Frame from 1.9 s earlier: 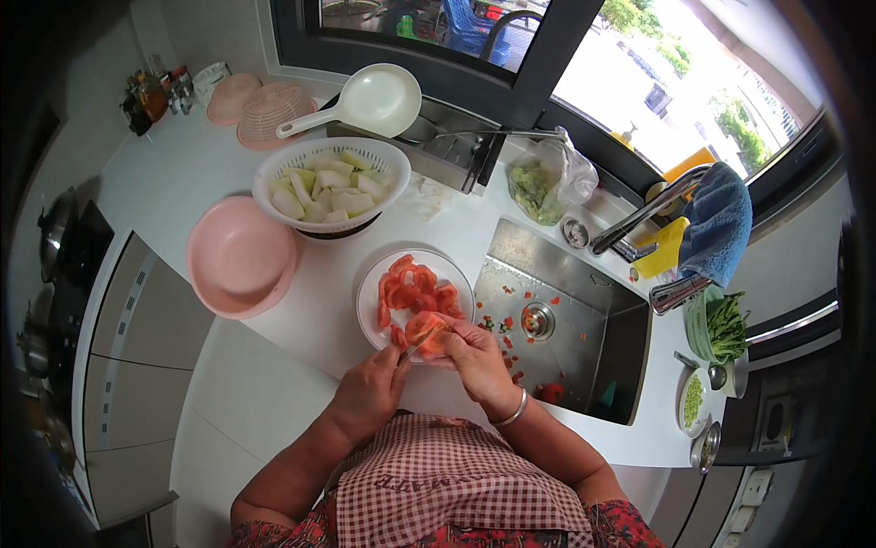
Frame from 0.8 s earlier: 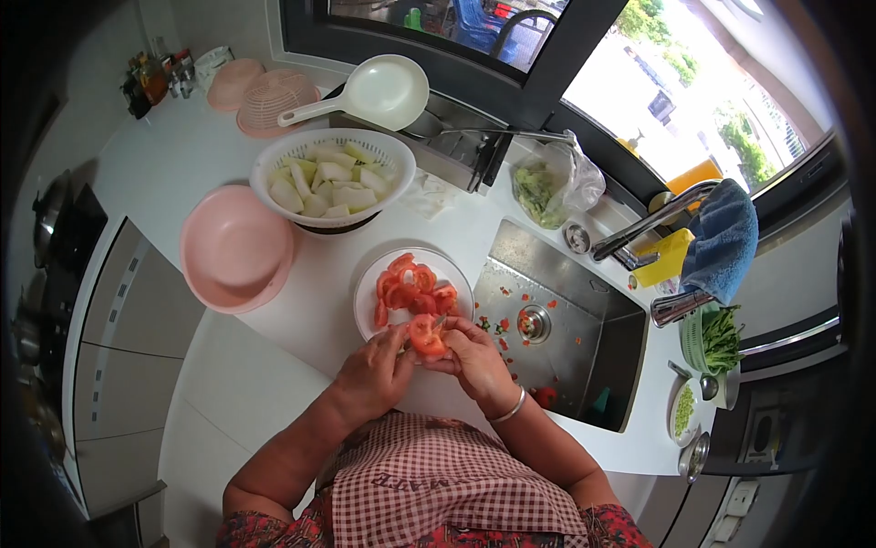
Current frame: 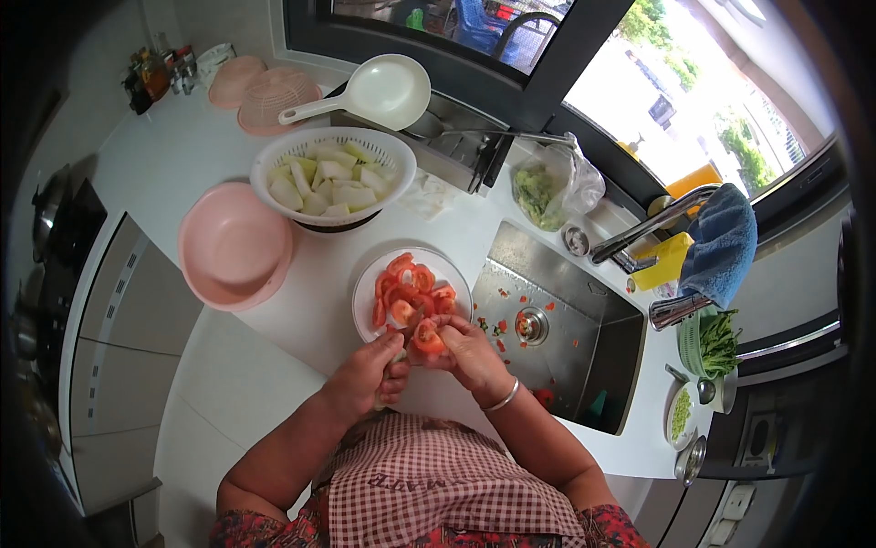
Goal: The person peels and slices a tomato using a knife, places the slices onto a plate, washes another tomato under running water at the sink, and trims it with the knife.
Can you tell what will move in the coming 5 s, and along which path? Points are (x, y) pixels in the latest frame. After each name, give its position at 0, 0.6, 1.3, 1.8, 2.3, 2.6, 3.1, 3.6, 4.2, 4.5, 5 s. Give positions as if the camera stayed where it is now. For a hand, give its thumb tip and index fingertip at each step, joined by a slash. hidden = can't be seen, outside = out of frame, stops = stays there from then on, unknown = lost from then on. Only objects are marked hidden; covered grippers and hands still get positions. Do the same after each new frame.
peeled red tomato: (428, 338) (433, 321) (428, 334) (430, 334) (425, 346) (424, 347) (427, 362) hidden hidden hidden hidden
small paring knife: (398, 356) (417, 347) (420, 348) (417, 357) (407, 344) (402, 337) (393, 326) (370, 322) (407, 352) (447, 360) (511, 372)
left hand: (398, 337)/(412, 348) (413, 363)/(412, 334) (415, 358)/(416, 338) (411, 362)/(418, 333) (415, 354)/(426, 326) (412, 359)/(420, 331) (395, 325)/(403, 308) (362, 329)/(372, 315) (400, 364)/(415, 354) (468, 403)/(470, 393) (486, 419)/(487, 408)
right hand: (438, 326)/(427, 323) (442, 322)/(439, 309) (439, 334)/(436, 326) (442, 334)/(437, 325) (437, 334)/(423, 333) (438, 338)/(418, 338) (430, 353)/(424, 353) (446, 310)/(442, 294) (560, 334)/(559, 328) (549, 387)/(552, 381) (537, 398)/(540, 394)

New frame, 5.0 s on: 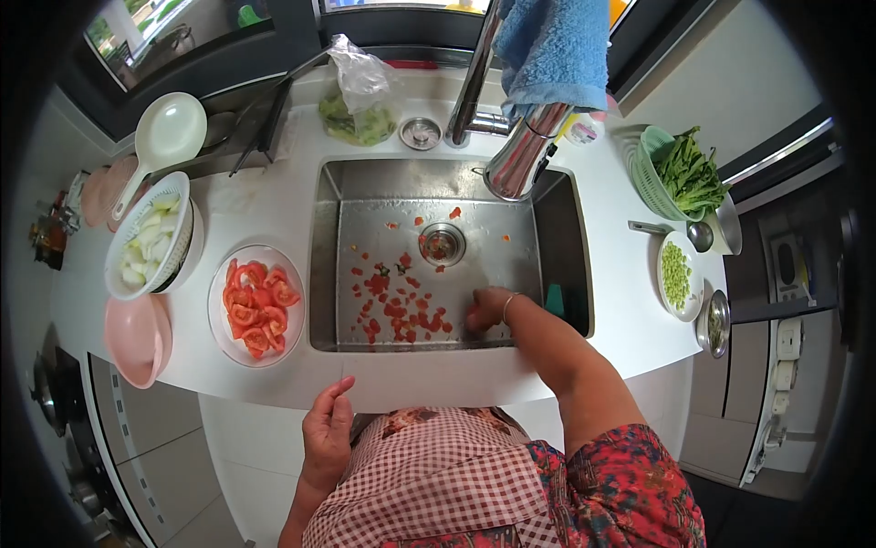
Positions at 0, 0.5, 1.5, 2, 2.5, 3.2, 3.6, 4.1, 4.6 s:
whole red tomato: (475, 321) (493, 274) (529, 145) (439, 244) (456, 229) (468, 228) (456, 232) (497, 240) (521, 115)
small paring knife: (329, 344) (405, 327) (400, 336) (397, 340) (396, 309) (398, 269) (399, 250) (447, 251) (424, 275)
left hand: (342, 400)/(351, 384) (398, 349)/(420, 332) (396, 361)/(408, 352) (396, 357)/(415, 346) (403, 327)/(419, 314) (482, 239)/(484, 240) (421, 245)/(427, 249) (466, 257)/(469, 251) (428, 289)/(440, 286)
right hand: (469, 326)/(478, 318) (514, 250)/(480, 243) (529, 106)/(523, 114) (447, 221)/(429, 236) (466, 208)/(455, 205) (483, 212)/(463, 221) (461, 205)/(442, 224) (484, 233)/(481, 226) (503, 101)/(508, 109)

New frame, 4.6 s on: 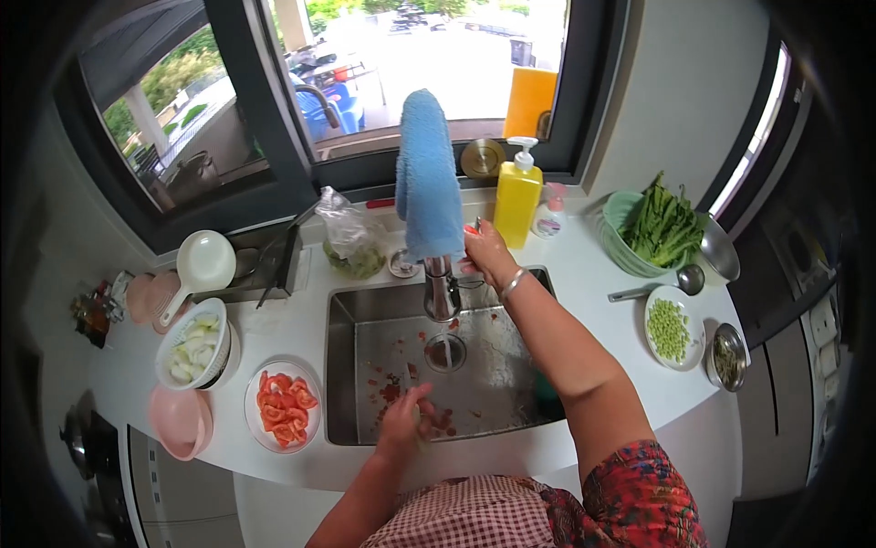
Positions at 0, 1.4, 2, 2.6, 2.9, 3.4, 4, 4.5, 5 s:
whole red tomato: (471, 236) (421, 431) (410, 421) (411, 408) (428, 410) (419, 426) (412, 429) stops
small paring knife: (412, 381) (384, 447) (383, 433) (372, 392) (373, 411) (391, 431) (391, 430) (370, 428) (383, 432)
left hand: (414, 391)/(428, 389) (382, 460)/(387, 426) (379, 443)/(384, 412) (359, 402)/(378, 385) (375, 419)/(366, 389) (387, 443)/(392, 411) (384, 440)/(388, 414) (365, 434)/(372, 406) (375, 440)/(382, 416)
right hand: (449, 230)/(463, 231) (432, 403)/(404, 412) (421, 397)/(402, 403) (436, 390)/(403, 387) (446, 412)/(425, 382) (427, 431)/(417, 395) (426, 424)/(409, 406) (425, 415)/(408, 400) (416, 417)/(402, 408)

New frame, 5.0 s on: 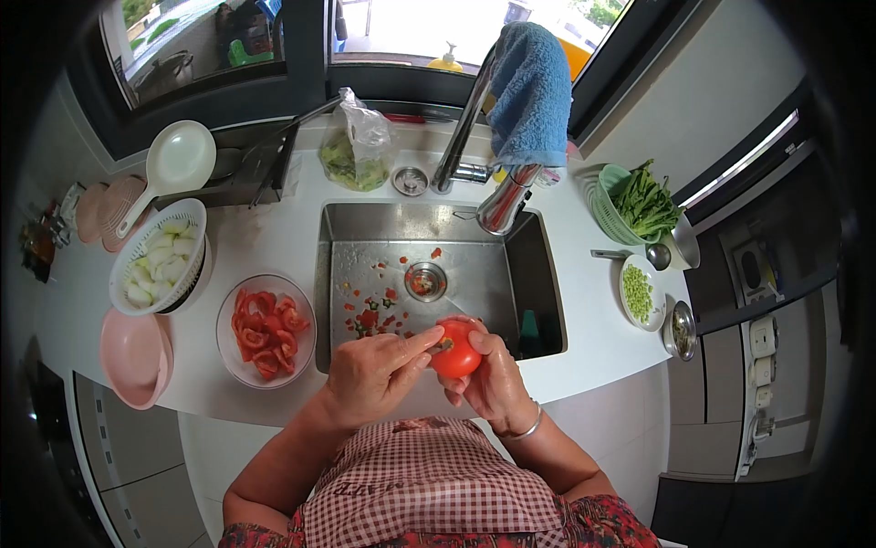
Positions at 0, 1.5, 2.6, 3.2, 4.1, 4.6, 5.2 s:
small paring knife: (434, 349) (434, 358) (430, 353) (385, 334) (433, 356) (408, 342) (415, 344)
left hand: (421, 360)/(437, 331) (425, 369)/(439, 337) (419, 364)/(434, 336) (403, 333)/(408, 324) (421, 367)/(438, 329) (418, 339)/(428, 321) (418, 351)/(428, 322)
right hand: (475, 331)/(443, 324) (478, 327)/(440, 334) (466, 327)/(434, 333) (487, 328)/(442, 324) (448, 365)/(452, 318) stops

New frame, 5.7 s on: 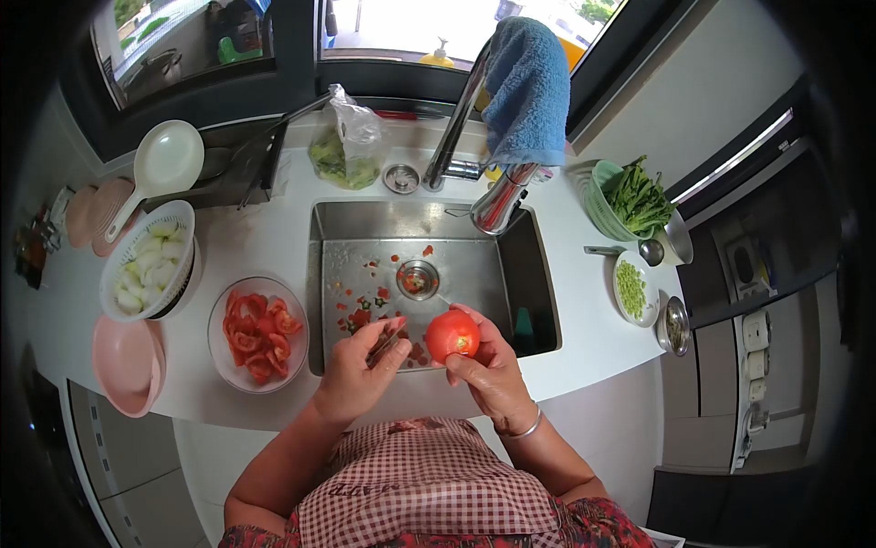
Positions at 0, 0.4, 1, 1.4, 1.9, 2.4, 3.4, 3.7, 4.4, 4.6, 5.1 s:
whole red tomato: (452, 337) (455, 345) (453, 354) (450, 353) (454, 349) (452, 366) (446, 371) (444, 367) (463, 344) (460, 345) (453, 349)
small paring knife: (383, 342) (399, 338) (430, 358) (428, 348) (409, 347) (431, 363) (431, 368) (425, 354) (386, 348) (435, 362) (434, 350)
left hand: (399, 339)/(404, 329) (403, 349)/(401, 325) (413, 367)/(433, 334) (418, 358)/(431, 330) (408, 353)/(418, 318) (413, 372)/(433, 345) (422, 377)/(435, 343) (419, 363)/(429, 341) (406, 347)/(404, 309) (429, 373)/(433, 328) (422, 360)/(432, 333)
right hand: (450, 358)/(456, 309) (447, 365)/(459, 314) (444, 370)/(445, 326) (440, 363)/(441, 328) (450, 360)/(445, 320) (446, 372)/(432, 340) (443, 377)/(425, 346) (442, 377)/(426, 343) (461, 362)/(457, 323) (455, 364)/(461, 320) (438, 373)/(454, 326)

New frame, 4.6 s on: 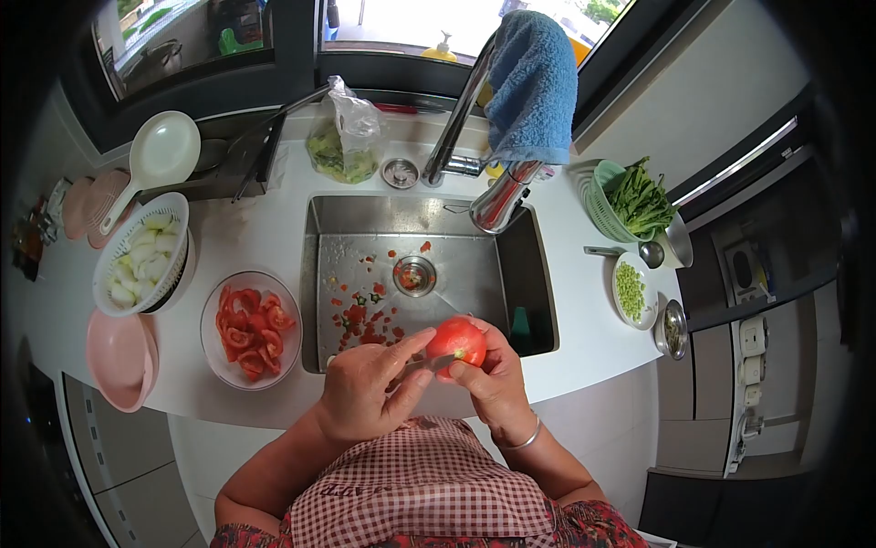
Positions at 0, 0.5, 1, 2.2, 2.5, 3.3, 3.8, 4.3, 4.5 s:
whole red tomato: (456, 347) (448, 350) (448, 357) (445, 353) (438, 354) (441, 355) (437, 361) stops
small paring knife: (430, 364) (429, 352) hidden (385, 352) (414, 357) (412, 360) (397, 355) (414, 365) (417, 366)
left hand: (424, 376)/(428, 329) (416, 361)/(427, 335) (402, 327)/(410, 312) (397, 352)/(404, 321) (407, 367)/(417, 335) (403, 367)/(410, 325) (410, 356)/(419, 334) (403, 373)/(413, 332) (412, 377)/(420, 345)
right hand: (450, 366)/(457, 320) (432, 375)/(450, 327) (443, 373)/(450, 328) (442, 377)/(444, 324) (434, 378)/(439, 326) (442, 376)/(445, 322) (437, 383)/(438, 333) stops

